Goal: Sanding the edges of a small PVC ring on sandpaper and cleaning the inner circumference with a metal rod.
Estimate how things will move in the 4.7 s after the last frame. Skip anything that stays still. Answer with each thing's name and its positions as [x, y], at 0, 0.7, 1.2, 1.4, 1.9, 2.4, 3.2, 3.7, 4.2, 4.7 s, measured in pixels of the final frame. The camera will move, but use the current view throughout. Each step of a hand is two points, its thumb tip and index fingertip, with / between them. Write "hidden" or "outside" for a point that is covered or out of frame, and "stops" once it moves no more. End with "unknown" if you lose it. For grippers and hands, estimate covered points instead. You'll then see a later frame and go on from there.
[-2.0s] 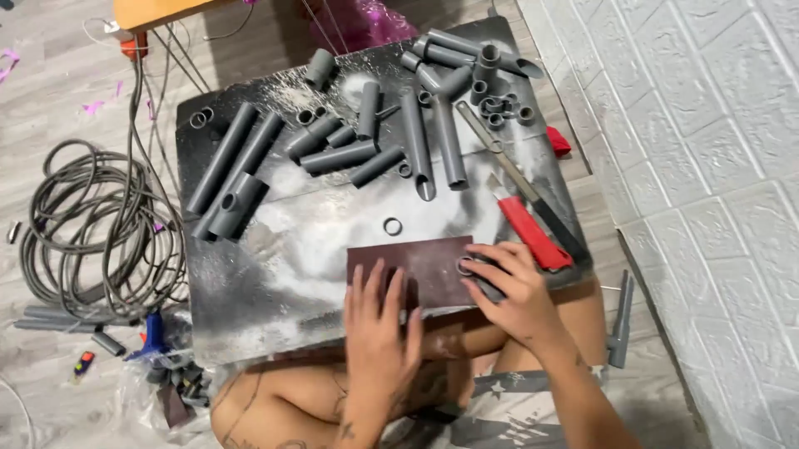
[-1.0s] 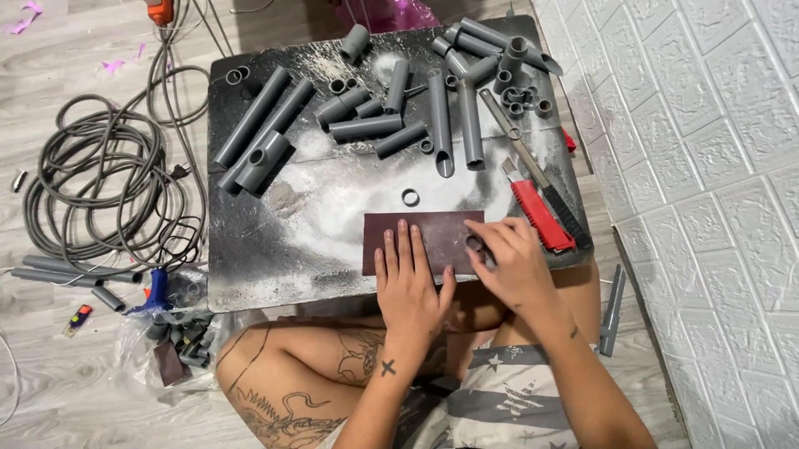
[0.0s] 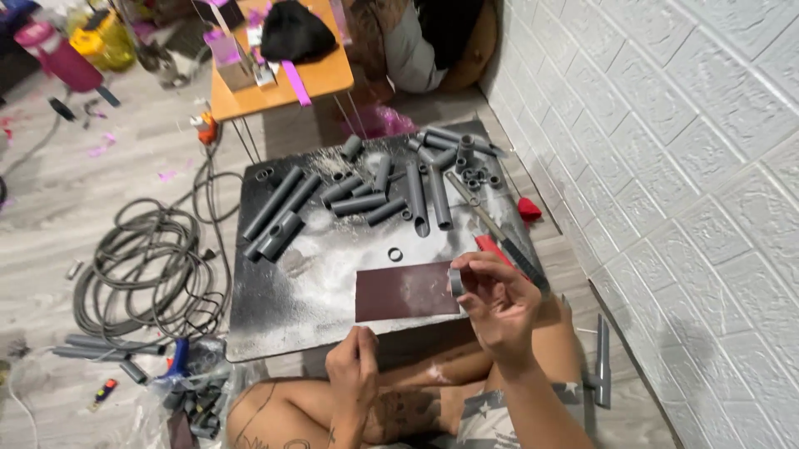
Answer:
small gray PVC ring: [457, 282] [459, 304] [440, 269] [429, 282] [417, 313] [412, 315] [422, 287] [423, 300] [413, 292] [412, 287]
small gray PVC ring: [396, 254] [396, 254] [393, 259] [391, 262] [397, 317] [394, 319] [386, 278] [395, 253] [396, 247] [396, 247]
left hand: [365, 331]/[374, 347] [390, 302]/[384, 286] [387, 264]/[395, 254] [399, 267]/[397, 252] [400, 314]/[388, 303] [395, 314]/[377, 291] [383, 281]/[381, 266] [381, 265]/[384, 244] [398, 300]/[379, 265] [398, 302]/[378, 266]
right hand: [458, 299]/[471, 267] [464, 322]/[479, 283] [436, 283]/[440, 259] [427, 288]/[427, 273] [409, 310]/[412, 286] [409, 311]/[405, 298] [420, 294]/[420, 290] [428, 310]/[417, 290] [415, 300]/[409, 291] [413, 290]/[408, 284]

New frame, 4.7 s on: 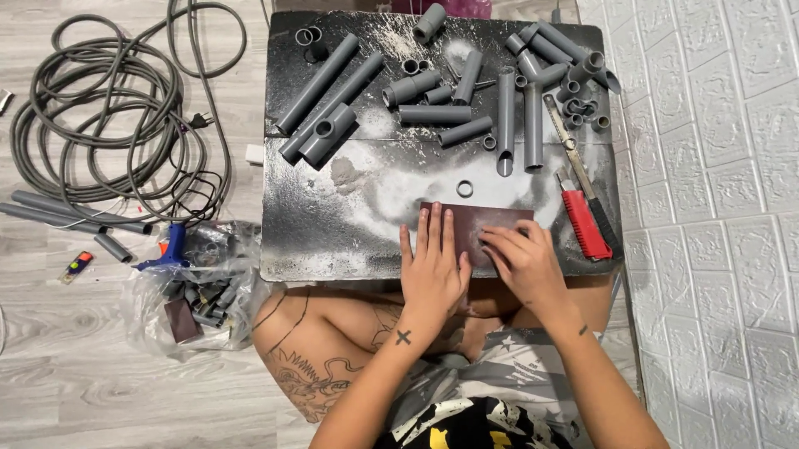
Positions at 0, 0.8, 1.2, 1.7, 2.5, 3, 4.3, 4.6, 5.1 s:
small gray PVC ring: [486, 241] [482, 247] [482, 235] [488, 239] [478, 225] [476, 236] [489, 222] [486, 221] [471, 219]
right hand: [485, 243]/[481, 236] [487, 253]/[475, 248] [489, 244]/[475, 238] [499, 247]/[483, 239] [489, 232]/[472, 223] [482, 245]/[469, 237] [495, 231]/[481, 222] [492, 239]/[479, 220] [478, 229]/[465, 215]

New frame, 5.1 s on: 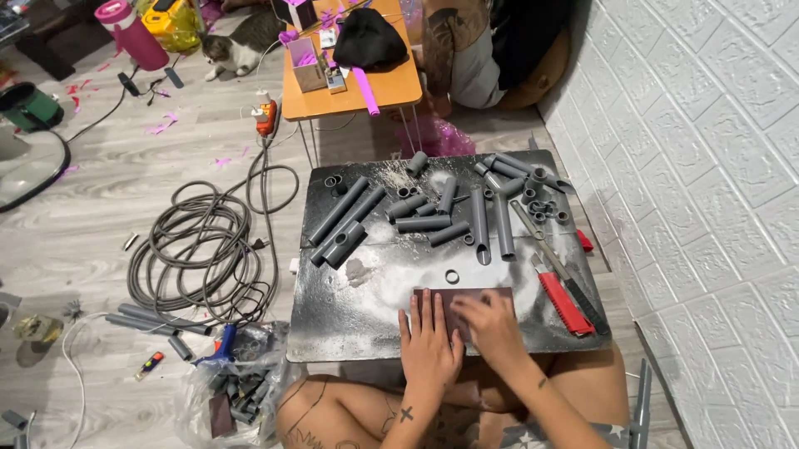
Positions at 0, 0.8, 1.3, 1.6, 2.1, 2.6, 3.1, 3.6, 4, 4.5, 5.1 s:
small gray PVC ring: [461, 307] [505, 290] [494, 305] [505, 300] [483, 295] [481, 297] [484, 295] [478, 299] [481, 300] [515, 327] [496, 305]
right hand: [468, 316]/[454, 303] [496, 291]/[492, 286] [486, 310]/[483, 304] [498, 302]/[497, 293] [477, 297]/[473, 290] [481, 301]/[471, 296] [483, 298]/[475, 294] [479, 303]/[470, 299] [480, 304]/[473, 300] [510, 333]/[512, 321] [493, 310]/[492, 298]

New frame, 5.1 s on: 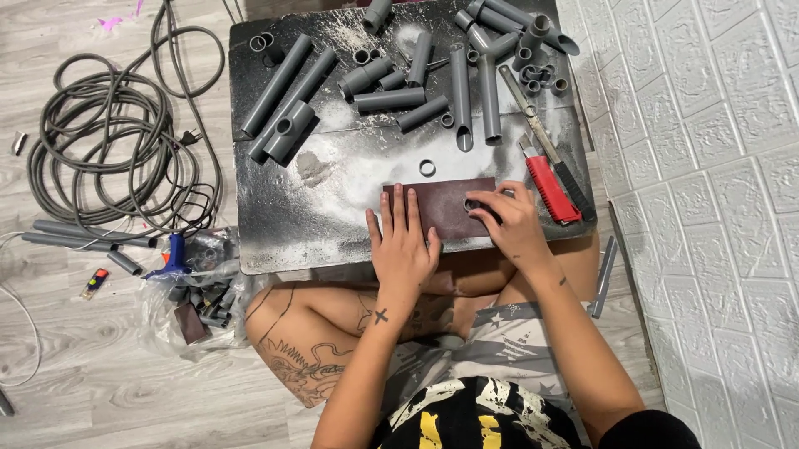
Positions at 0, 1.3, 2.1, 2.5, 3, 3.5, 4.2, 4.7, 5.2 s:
small gray PVC ring: [473, 205] [455, 206] [454, 196] [455, 188] [468, 186] [467, 192] [470, 191] [467, 195] [472, 188]
left hand: [431, 230]/[411, 190] [419, 219]/[415, 212] [448, 220]/[409, 190] [449, 220]/[410, 189] [448, 223]/[410, 191] [462, 225]/[422, 196] [457, 223]/[417, 195] [460, 223]/[423, 190] [465, 216]/[424, 185]
right hand: [471, 211]/[469, 198] [485, 215]/[480, 210] [464, 205]/[456, 195] [461, 202]/[451, 191] [469, 188]/[460, 184] [473, 203]/[460, 192] [475, 201]/[465, 190] [472, 198]/[469, 187] [472, 193]/[465, 188]

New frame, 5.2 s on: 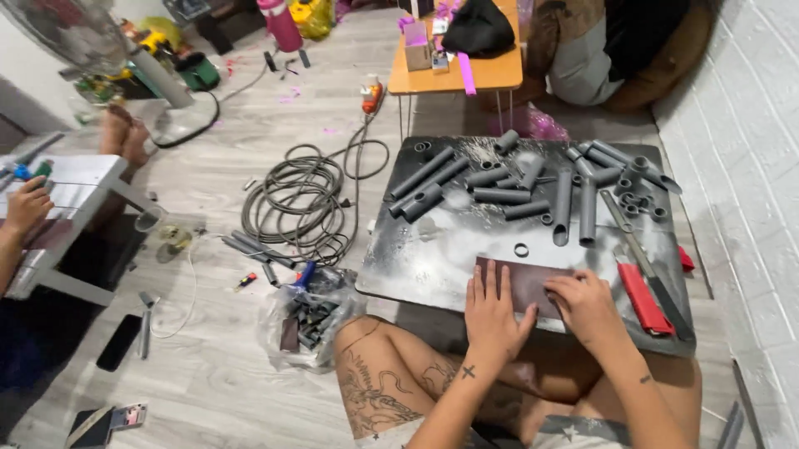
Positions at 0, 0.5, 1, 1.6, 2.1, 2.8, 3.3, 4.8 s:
small gray PVC ring: [552, 289] [549, 295] [545, 295] [564, 300] [565, 300] [557, 290] [580, 284] [553, 301]
right hand: [551, 295]/[545, 288] [555, 305]/[541, 298] [545, 300]/[538, 296] [573, 307]/[571, 294] [564, 303]/[558, 298] [556, 297]/[551, 289] [580, 287]/[575, 278] [560, 315]/[548, 301]

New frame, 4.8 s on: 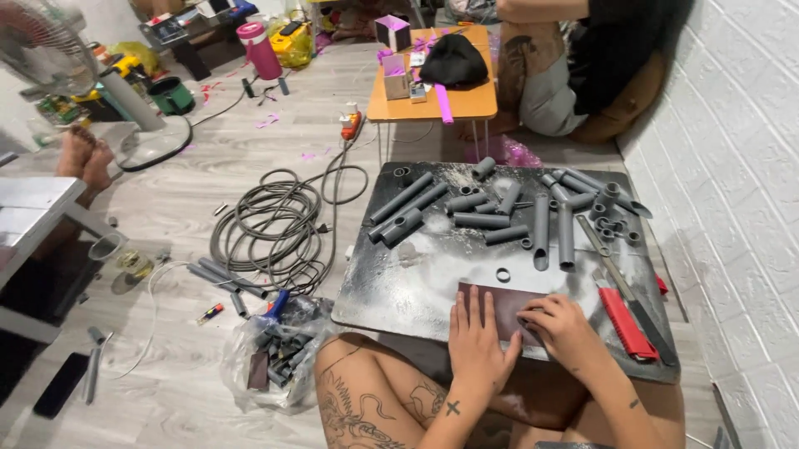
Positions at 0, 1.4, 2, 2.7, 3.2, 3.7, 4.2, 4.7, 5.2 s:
right hand: [534, 331]/[522, 317] [534, 335]/[517, 313] [532, 338]/[521, 316] [535, 327]/[523, 308] [529, 325]/[527, 306] [521, 318]/[519, 292] [531, 318]/[527, 295] [524, 330]/[515, 306] [528, 309]/[525, 287]

